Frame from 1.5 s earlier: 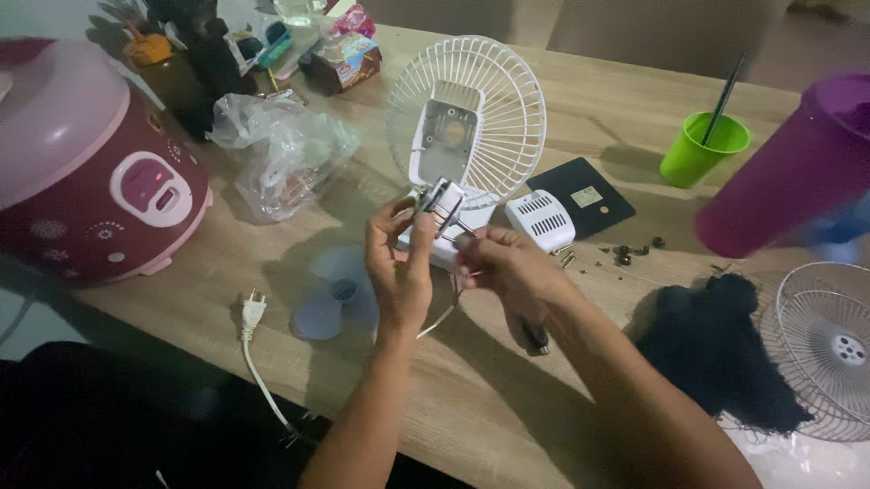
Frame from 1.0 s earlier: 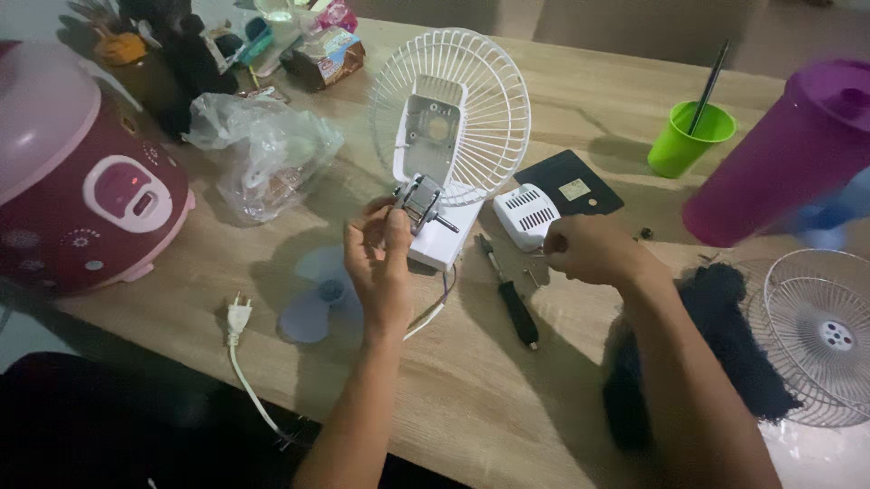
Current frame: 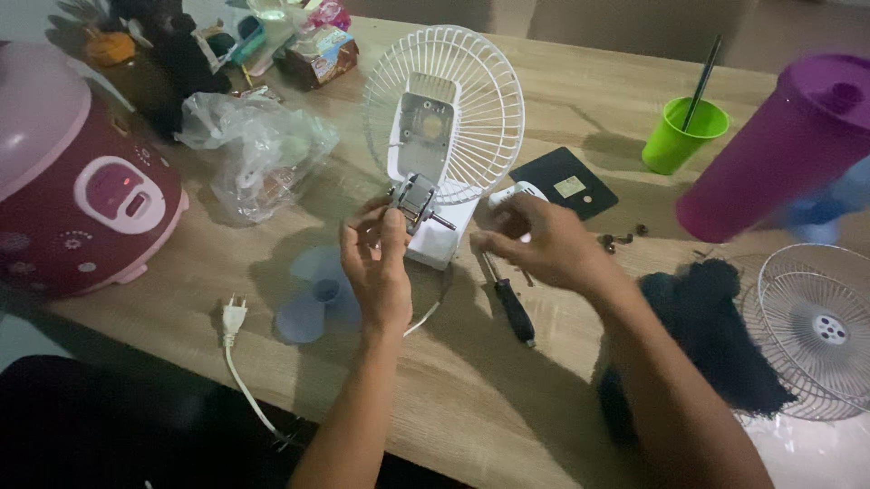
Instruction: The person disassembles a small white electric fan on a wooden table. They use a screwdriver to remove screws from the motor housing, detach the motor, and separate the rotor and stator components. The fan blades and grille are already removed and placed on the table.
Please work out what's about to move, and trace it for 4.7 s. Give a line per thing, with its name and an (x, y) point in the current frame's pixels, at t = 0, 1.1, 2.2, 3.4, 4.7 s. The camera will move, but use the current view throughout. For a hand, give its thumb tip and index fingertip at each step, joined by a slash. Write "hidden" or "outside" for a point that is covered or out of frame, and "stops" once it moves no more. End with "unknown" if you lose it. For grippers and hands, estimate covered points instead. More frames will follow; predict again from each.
motor stator with yellow coil: (416, 198) (419, 219) (406, 218) (413, 215) (416, 217)
green rotor with shaft and end bracket: (424, 211) hidden (415, 226) (426, 217) (429, 220)
left hand: (393, 220)/(387, 212) (399, 219)/(394, 199) (375, 213)/(390, 207) (390, 216)/(401, 212) (391, 216)/(401, 213)
right hand: (481, 244)/(502, 218) (420, 260)/(436, 187) (437, 240)/(437, 233) (444, 233)/(443, 217) (450, 215)/(448, 235)

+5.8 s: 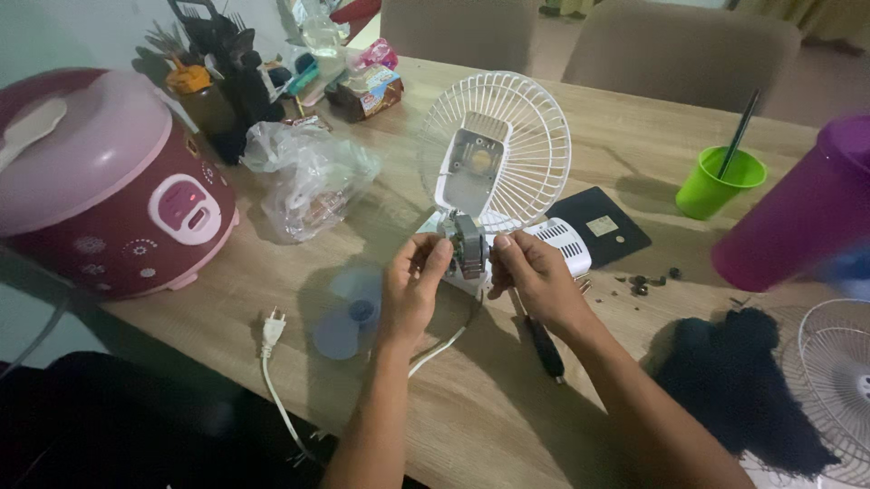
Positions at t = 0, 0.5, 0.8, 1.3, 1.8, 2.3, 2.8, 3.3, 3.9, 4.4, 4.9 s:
motor stator with yellow coil: (466, 246) (470, 245) (472, 247) (481, 250) (486, 252) (488, 255) (489, 253) (489, 253) (484, 252) (466, 260) (446, 260)
green rotor with shaft and end bracket: (483, 249) (487, 247) (491, 247) (494, 249) (497, 249) (497, 250) (498, 248) (498, 248) (496, 249) (475, 261) (473, 265)
small metal bearing bracket: (447, 246) (425, 242) (421, 245) (439, 284) (484, 347) (494, 364) (492, 361) stops
left hand: (443, 247)/(451, 246) (411, 236)/(426, 236) (403, 236)/(414, 232) (422, 268)/(433, 269) (485, 330)/(489, 326) (498, 348)/(495, 346) (491, 346)/(490, 338) (487, 342)/(484, 331) (498, 279)/(448, 245) (454, 240)/(433, 242) (419, 236)/(445, 258)

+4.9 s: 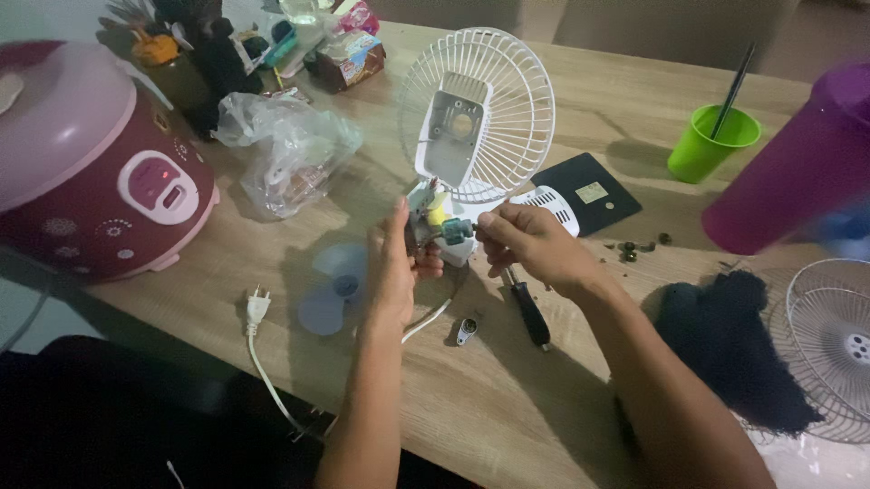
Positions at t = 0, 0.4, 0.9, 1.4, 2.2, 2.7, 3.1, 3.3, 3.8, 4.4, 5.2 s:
motor stator with yellow coil: (423, 223) (420, 219) (426, 216) (408, 217) (417, 218) (409, 210) stops
green rotor with shaft and end bracket: (457, 231) (474, 216) (483, 210) (489, 203) (489, 198) (491, 193) (513, 209) (555, 232) (589, 251) (596, 263) (588, 271)
left hand: (399, 201)/(428, 225) (385, 203)/(423, 222) (400, 205)/(401, 218) (421, 225)/(397, 221) (392, 207)/(417, 223) (365, 206)/(354, 214) (481, 233)/(462, 205) (561, 258)/(540, 213) (592, 271)/(582, 239) (603, 276)/(598, 247) (605, 264)/(584, 276)
right hand: (485, 217)/(483, 242) (509, 204)/(502, 230) (517, 195)/(506, 221) (528, 191)/(515, 216) (525, 189)/(509, 211) (531, 185)/(517, 212) (552, 203)/(539, 230) (584, 224)/(572, 253) (603, 275)/(585, 263) (607, 284)/(592, 263) (594, 302)/(590, 276)

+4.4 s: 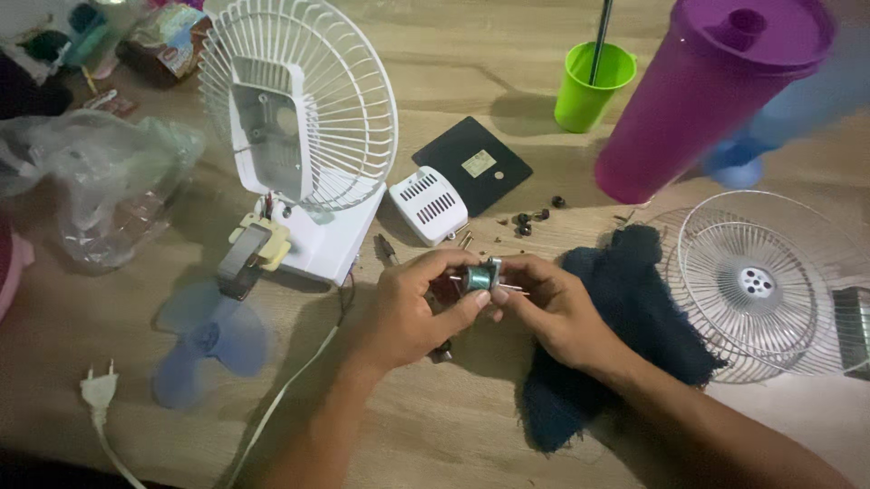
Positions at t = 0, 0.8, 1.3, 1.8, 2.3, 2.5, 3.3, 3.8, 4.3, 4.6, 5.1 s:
green rotor with shaft and end bracket: (481, 277) (474, 289) (466, 294) (470, 300) (460, 302) stops
left hand: (480, 300)/(476, 262) (478, 288)/(470, 296) (456, 277)/(449, 309) (467, 279)/(464, 303) (481, 295)/(485, 304) (484, 297)/(485, 306) (473, 285)/(478, 300) (480, 295)/(480, 308) (478, 292)/(480, 300) (476, 286)/(477, 298) (476, 283)/(480, 297)
right hand: (500, 296)/(487, 272) (488, 321)/(484, 289) (497, 319)/(492, 289) (495, 320)/(489, 298) (491, 335)/(490, 309) (492, 334)/(492, 310) (487, 330)/(484, 303) (486, 338)/(490, 314) (486, 333)/(492, 308) (489, 328)/(487, 298) (490, 322)/(486, 303)

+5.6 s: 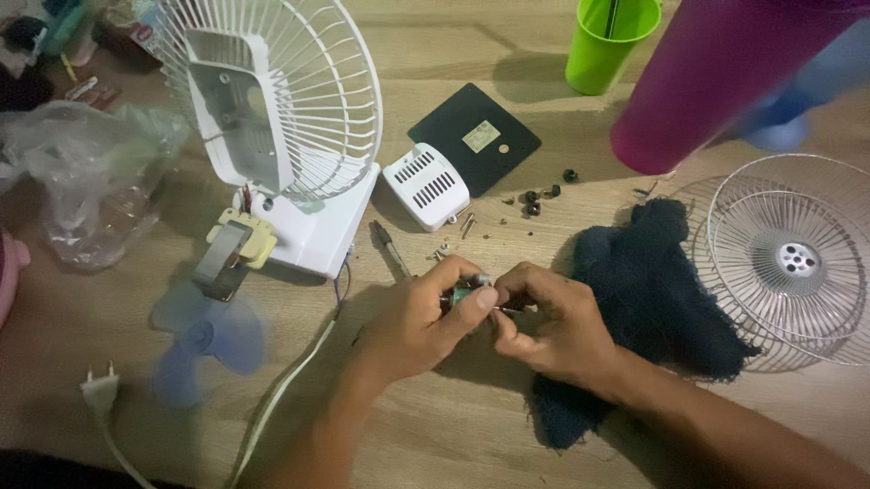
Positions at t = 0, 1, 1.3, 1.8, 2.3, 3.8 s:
left hand: (491, 293)/(484, 292) (473, 279)/(476, 278) (478, 290)/(477, 285) (485, 297)/(480, 282) (488, 309)/(483, 288) (475, 285)/(474, 288)

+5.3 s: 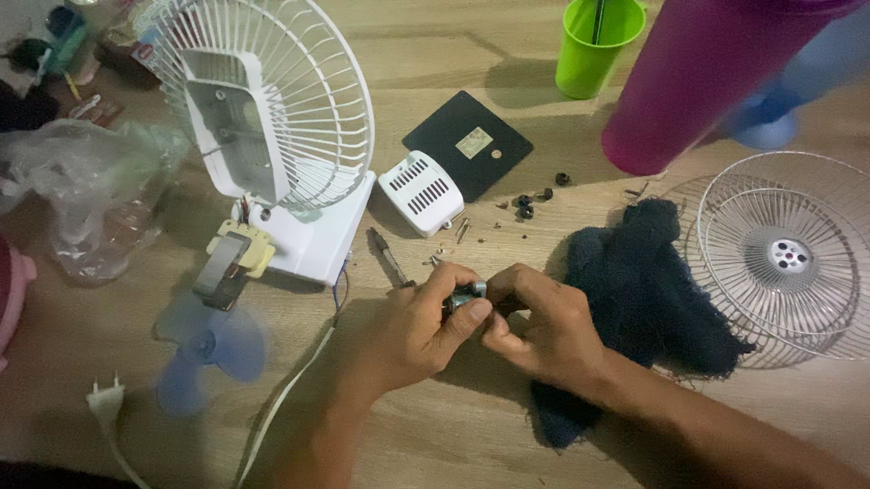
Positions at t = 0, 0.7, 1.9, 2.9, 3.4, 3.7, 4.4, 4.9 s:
left hand: (480, 302)/(474, 287) (454, 274)/(458, 290) (449, 261)/(455, 312) (470, 282)/(477, 308) (441, 258)/(450, 316) (450, 262)/(460, 321) (442, 277)/(471, 293) (462, 299)/(476, 270)
right hand: (486, 318)/(492, 294) (482, 315)/(477, 287) (481, 324)/(482, 291) (489, 322)/(494, 302) (487, 320)/(480, 291) (488, 323)/(490, 300) (494, 306)/(484, 287) (492, 296)/(481, 286)

